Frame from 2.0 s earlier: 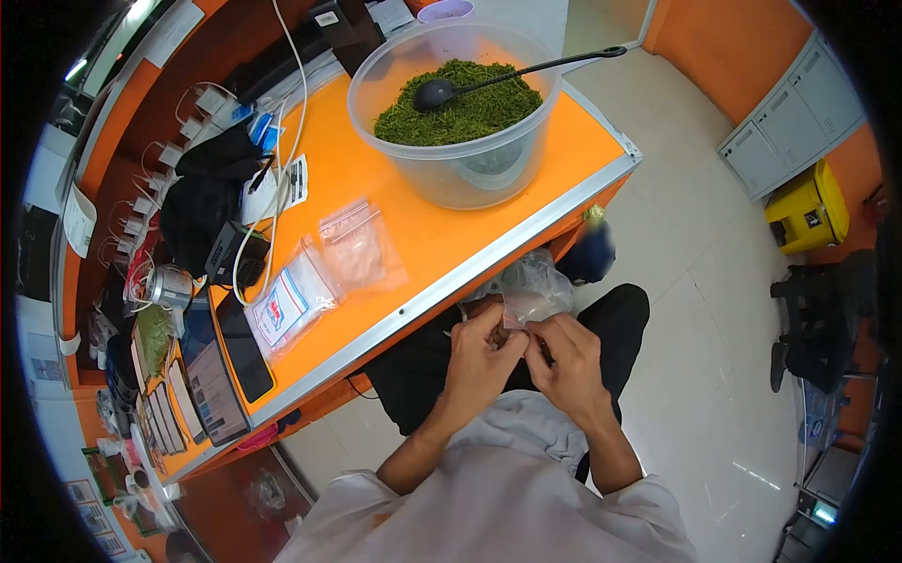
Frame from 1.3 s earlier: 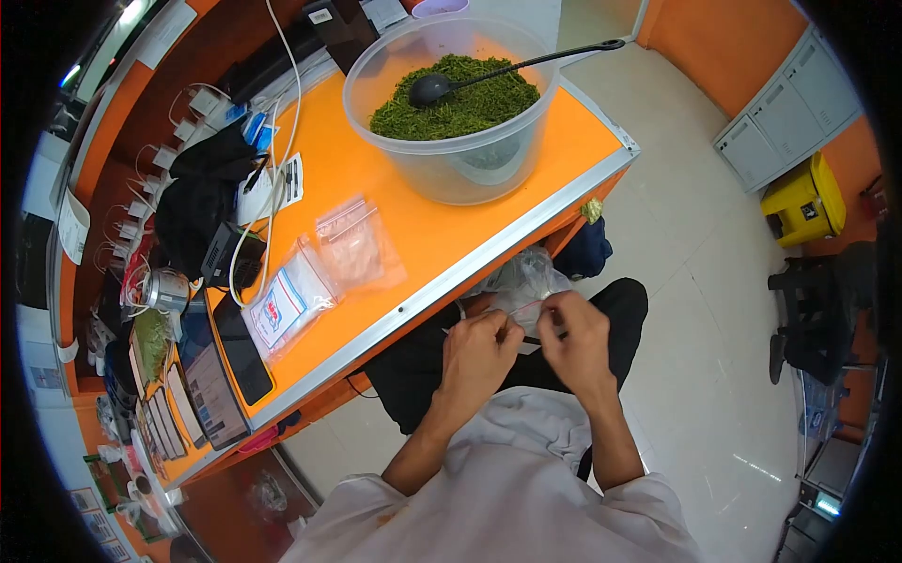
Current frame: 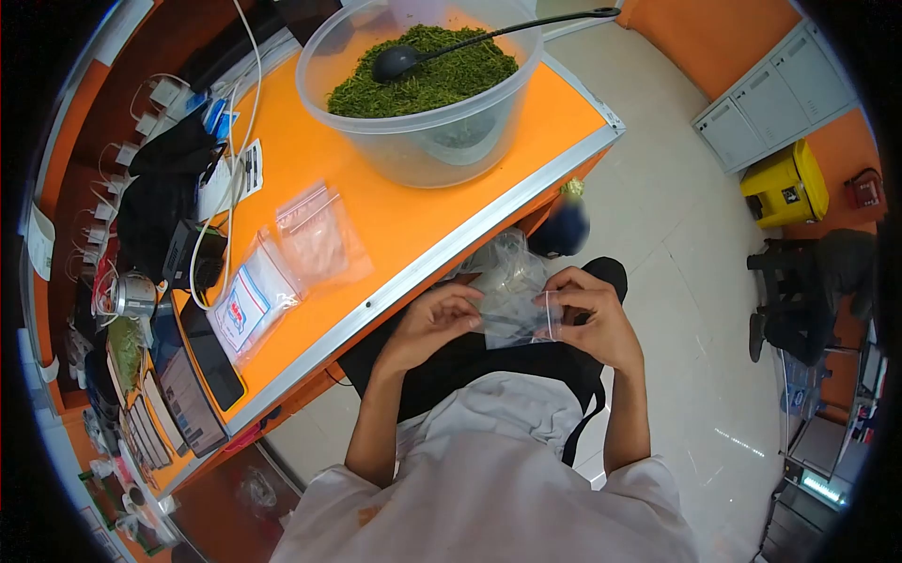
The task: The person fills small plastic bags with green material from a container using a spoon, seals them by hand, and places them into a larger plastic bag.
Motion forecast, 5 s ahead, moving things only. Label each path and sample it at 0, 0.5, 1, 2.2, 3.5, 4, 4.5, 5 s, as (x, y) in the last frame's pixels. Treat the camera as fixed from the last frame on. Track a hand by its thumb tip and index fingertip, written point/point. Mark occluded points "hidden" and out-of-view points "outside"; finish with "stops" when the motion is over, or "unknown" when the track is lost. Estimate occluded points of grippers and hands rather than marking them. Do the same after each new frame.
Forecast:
black long-handled spoon: (486, 37) (486, 37) (468, 48) (491, 69) (519, 23) (495, 7) (445, 3) outside
small clear zip bag: (517, 318) (519, 325) (448, 313) (404, 254) (299, 53) (339, 25) outside outside
left hand: (480, 326)/(485, 298) (535, 353)/(537, 290) (487, 359)/(466, 257) (460, 285)/(402, 191) (315, 80)/(304, 2) (358, 67)/outside (396, 46)/outside (409, 15)/outside
right hand: (541, 335)/(535, 306) (541, 333)/(537, 316) (481, 34)/(449, 14) (451, 59)/(446, 71) (539, 2)/(564, 12) outside outside outside

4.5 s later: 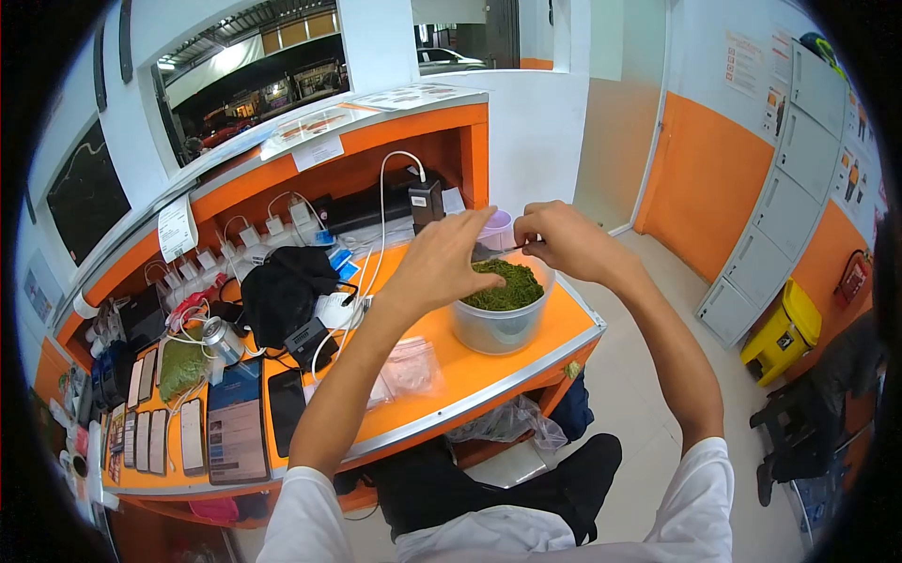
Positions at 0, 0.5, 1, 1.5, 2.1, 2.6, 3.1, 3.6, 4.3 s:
black long-handled spoon: (513, 249) (514, 250) (519, 228) (523, 284) stops
small clear zip bag: (482, 246) (480, 247) (474, 242) (435, 252) (471, 307) (525, 292) (547, 347) (554, 377) (572, 459)
left hand: (498, 280)/(492, 213) (506, 268)/(495, 228) (507, 251)/(492, 230) (460, 235)/(474, 208) (498, 299)/(506, 264) (524, 330)/(545, 312) (548, 330)/(540, 315) (554, 366)/(549, 364) (539, 444)/(540, 425)
right hand: (526, 252)/(523, 246) (532, 247)/(524, 242) (554, 221)/(548, 218) (522, 250)/(513, 227) (492, 272)/(477, 232) (546, 256)/(554, 259) (570, 324)/(575, 322) (567, 370)/(571, 367) (579, 456)/(576, 454)

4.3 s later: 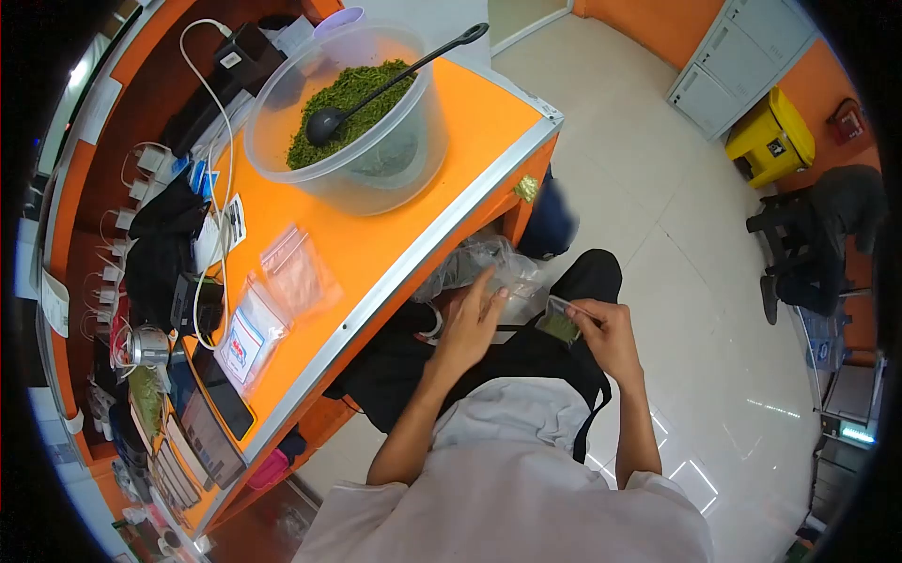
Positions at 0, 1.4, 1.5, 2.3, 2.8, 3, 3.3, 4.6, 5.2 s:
small clear zip bag: hidden (284, 284) (297, 276) (491, 325) (472, 336) (470, 335) (479, 325) (480, 317) (485, 318)
left hand: (510, 305)/(504, 277) (435, 359)/(433, 338) (428, 359)/(429, 339) (459, 326)/(468, 332) (478, 336)/(474, 340) (477, 343)/(476, 347) (482, 336)/(478, 341) (473, 327)/(464, 333) (454, 302)/(458, 302)
right hand: (568, 317)/(563, 312) (310, 284)/(318, 274) (327, 294)/(333, 281) (513, 349)/(516, 342) (472, 357)/(474, 331) (480, 356)/(477, 340) (489, 339)/(489, 335) (491, 325)/(492, 314) (513, 322)/(525, 315)

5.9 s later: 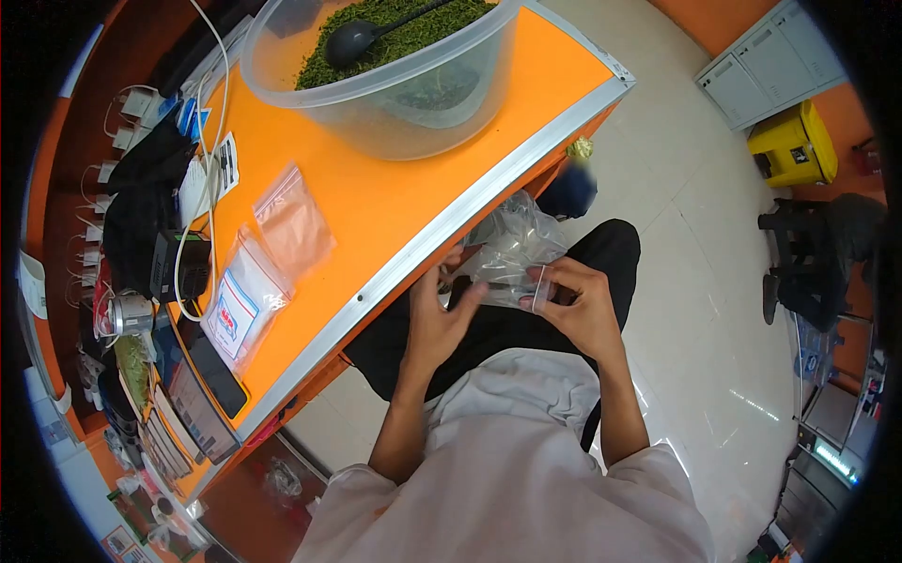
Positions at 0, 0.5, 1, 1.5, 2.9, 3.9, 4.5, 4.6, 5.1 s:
black long-handled spoon: (426, 10) (426, 10) (426, 10) (426, 10) (426, 32) (440, 24) outside outside outside
small clear zip bag: (510, 286) (513, 311) (499, 314) (464, 314) (413, 287) (415, 285) (413, 284) (412, 284) (372, 300)
left hand: (490, 288)/(471, 261) (527, 340)/(525, 275) (525, 348)/(519, 276) (488, 347)/(472, 280) (470, 335)/(415, 218) (470, 326)/(414, 215) (467, 325)/(415, 211) (464, 323)/(413, 208) (412, 337)/(335, 211)
right hand: (524, 307)/(529, 276) (528, 314)/(530, 306) (521, 312)/(517, 301) (618, 176)/(602, 143) outside outside/(451, 5) outside outside outside

